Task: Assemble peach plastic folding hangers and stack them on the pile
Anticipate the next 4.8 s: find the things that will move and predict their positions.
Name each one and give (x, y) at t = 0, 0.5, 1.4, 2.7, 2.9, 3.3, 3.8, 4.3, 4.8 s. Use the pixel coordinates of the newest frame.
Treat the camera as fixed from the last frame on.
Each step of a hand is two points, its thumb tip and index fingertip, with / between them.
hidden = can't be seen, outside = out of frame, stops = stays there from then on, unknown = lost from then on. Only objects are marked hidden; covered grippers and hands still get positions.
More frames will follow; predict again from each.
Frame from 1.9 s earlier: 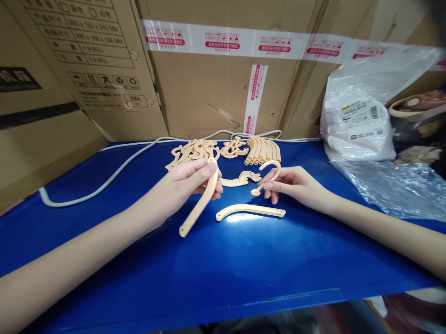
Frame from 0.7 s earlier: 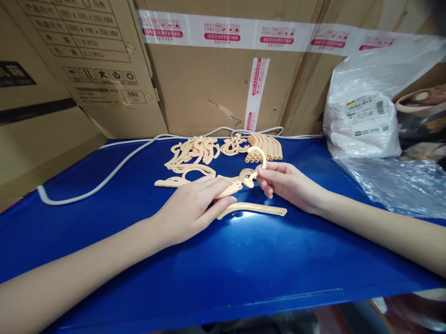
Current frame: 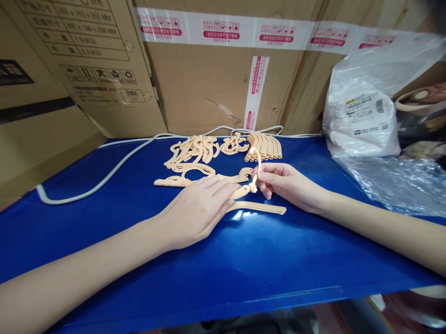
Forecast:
peach plastic hanger hook: (257, 167) (256, 169) (260, 172) (260, 168) (231, 150) (211, 157) (206, 158) (228, 168) (229, 166)
peach curved hanger arm: (236, 194) (239, 199) (235, 201) (199, 187) (188, 189) (195, 200) (194, 204) (196, 211) (197, 217)
peach curved hanger arm: (252, 206) (252, 206) (252, 206) (252, 206) (250, 207) (246, 199) (248, 197) (250, 197) (249, 203)
left hand: (234, 202)/(242, 193) (232, 201)/(238, 194) (231, 203)/(234, 200) (234, 193)/(229, 191) (232, 189)/(222, 193) (226, 179)/(220, 188) (223, 178)/(221, 192) (230, 184)/(236, 186) (230, 189)/(229, 193)
right hand: (255, 175)/(254, 181) (255, 178)/(259, 187) (255, 179)/(263, 190) (253, 189)/(251, 196) (247, 217)/(246, 201) (250, 197)/(247, 200) (247, 205)/(245, 201) (249, 203)/(242, 192) (250, 208)/(242, 198)

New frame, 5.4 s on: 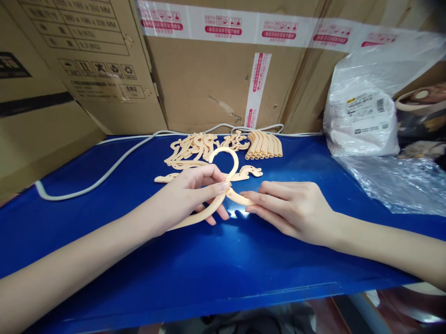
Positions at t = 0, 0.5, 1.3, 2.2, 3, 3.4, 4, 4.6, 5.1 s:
peach plastic hanger hook: (228, 159) (229, 165) (232, 165) (250, 182) (244, 175) (244, 173) (260, 160) (267, 164) (269, 164)
peach curved hanger arm: (199, 216) (201, 217) (205, 208) (190, 202) (191, 201) (194, 201) (249, 203) (267, 190) (269, 188)
peach curved hanger arm: (251, 203) (252, 205) (253, 201) (259, 195) (251, 184) (253, 181) (267, 145) (268, 156) (269, 155)
left hand: (234, 183)/(227, 191) (234, 185)/(228, 192) (234, 188)/(223, 206) (232, 214)/(221, 215) (238, 214)/(220, 214) (244, 215)/(224, 215) (238, 213)/(222, 214) (240, 214)/(241, 181) (241, 222)/(238, 187)
right hand: (253, 209)/(243, 199) (251, 208)/(244, 205) (251, 206)/(247, 200) (250, 212)/(250, 172) (258, 198)/(249, 182) (257, 203)/(246, 193) (275, 172)/(272, 172) (282, 167)/(270, 171) (284, 166)/(273, 171)

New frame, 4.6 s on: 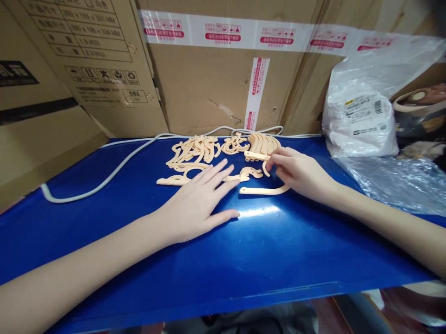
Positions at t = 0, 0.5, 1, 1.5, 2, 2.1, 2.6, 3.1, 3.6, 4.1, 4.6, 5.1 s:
peach plastic hanger hook: (266, 166) (268, 166) (263, 176) (264, 176) (260, 172) (260, 168) (267, 170) (265, 172) (262, 171) (259, 175) (261, 171) (261, 171)
peach curved hanger arm: (267, 158) (268, 157) (261, 170) (262, 171) (261, 169) (262, 163) (271, 164) (269, 164) (266, 164) (264, 169) (266, 163) (266, 163)
peach hanger end clip: (236, 178) (235, 185) (213, 200) (222, 196) (222, 196) (223, 195) (227, 197) (229, 194) (232, 197) stops
peach hanger end clip: (247, 172) (245, 177) (218, 190) (223, 186) (224, 186) (225, 185) (230, 190) hidden hidden hidden hidden hidden
left hand: (240, 214)/(242, 182) (241, 222)/(238, 189) (230, 221)/(206, 217) (228, 202)/(222, 187) (228, 198)/(214, 192) (229, 199)/(217, 192) (229, 195)/(219, 196) (231, 196)/(222, 204) (238, 204)/(226, 210) (238, 202)/(215, 208) (238, 202)/(218, 211) (236, 202)/(218, 209)
right hand: (280, 169)/(269, 173) (283, 168)/(272, 173) (273, 173)/(268, 178) (268, 173)/(266, 174) (258, 194)/(261, 194) (259, 195)/(260, 193) (259, 201)/(261, 196) (260, 205)/(251, 196) (258, 206)/(246, 196) (255, 204)/(244, 196) stops

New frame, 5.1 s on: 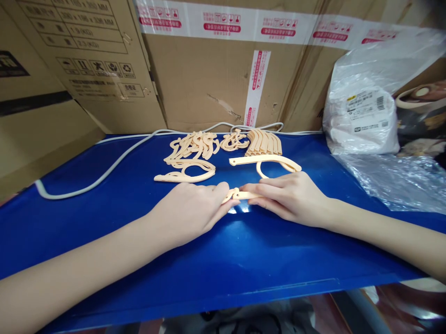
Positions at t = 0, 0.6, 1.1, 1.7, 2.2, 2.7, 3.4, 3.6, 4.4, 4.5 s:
peach plastic hanger hook: (260, 167) (260, 169) (259, 169) (259, 171) (257, 174) stops
peach curved hanger arm: (266, 159) (265, 160) (264, 160) (264, 162) (263, 166) stops
peach hanger end clip: (228, 195) (228, 197) (228, 198) (229, 196) (229, 196) (228, 196) (224, 203) stops
right hand: (253, 202)/(242, 192) (251, 205)/(242, 196) (249, 205)/(241, 197) (250, 205)/(243, 197) (249, 205)/(247, 204) (248, 204)/(250, 208) (247, 208)/(247, 207) (246, 207)/(245, 207) (247, 208)/(252, 211) (248, 208)/(251, 209)

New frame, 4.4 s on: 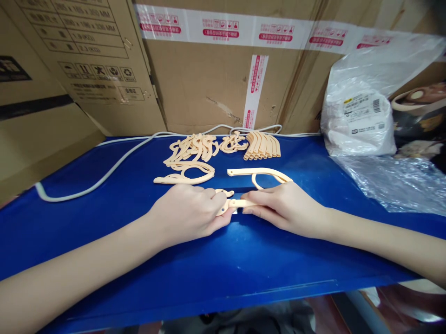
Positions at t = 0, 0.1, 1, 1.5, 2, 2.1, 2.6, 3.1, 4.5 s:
peach plastic hanger hook: (254, 178) (254, 178) (256, 175) (248, 170) (244, 177) (244, 178) (244, 170) (245, 167) (247, 165)
peach curved hanger arm: (257, 203) (257, 203) (256, 205) (246, 196) (249, 197) (248, 199) (247, 213) (246, 212) (248, 208)
peach curved hanger arm: (260, 171) (260, 170) (262, 166) (251, 162) (246, 169) (246, 168) (250, 164) (253, 161) (254, 159)
peach hanger end clip: (224, 208) (224, 208) (231, 211) hidden hidden hidden (217, 216) (220, 212) hidden
left hand: (231, 204)/(212, 211) (232, 204)/(213, 209) (230, 202)/(222, 211) (225, 193)/(214, 207) (223, 195)/(209, 205) (224, 203)/(208, 209) (212, 206)/(220, 214) (216, 201)/(222, 208) (229, 214)/(231, 214)
right hand: (245, 210)/(250, 212) (246, 210)/(249, 211) (247, 212)/(240, 204) (253, 202)/(246, 194) (260, 177)/(256, 180) (259, 178)/(256, 180) (258, 180)/(253, 180) (259, 178)/(254, 177) (260, 178)/(261, 177)

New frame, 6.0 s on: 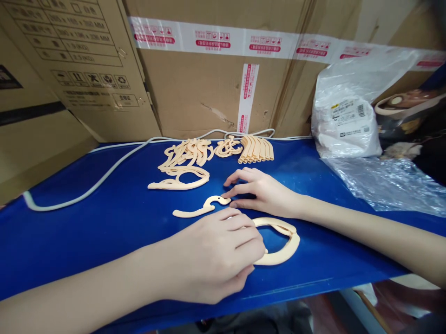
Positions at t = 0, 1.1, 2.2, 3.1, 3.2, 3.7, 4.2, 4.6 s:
peach plastic hanger hook: (268, 224) (236, 193) (226, 195) hidden hidden hidden hidden hidden
peach curved hanger arm: (274, 259) (225, 203) (217, 183) (222, 183) (222, 183) (221, 179) stops
peach curved hanger arm: (270, 223) (245, 198) (231, 209) (228, 208) (228, 207) (226, 195) stops
peach hanger end clip: (205, 207) hidden (262, 172) (249, 177) (250, 177) (250, 180) (254, 183) (250, 187)
left hand: (254, 261)/(257, 259) (225, 206)/(229, 201) (210, 187)/(217, 189) (237, 214)/(239, 204) (235, 212)/(234, 209) (230, 197)/(230, 201) (229, 196)/(230, 200) (229, 199)/(231, 204)
right hand: (231, 205)/(223, 200) (244, 183)/(241, 182) (262, 174)/(260, 169) (253, 182)/(248, 179) (252, 181)/(250, 180) (250, 183)/(257, 193) (247, 190)/(253, 199) (243, 191)/(245, 200)

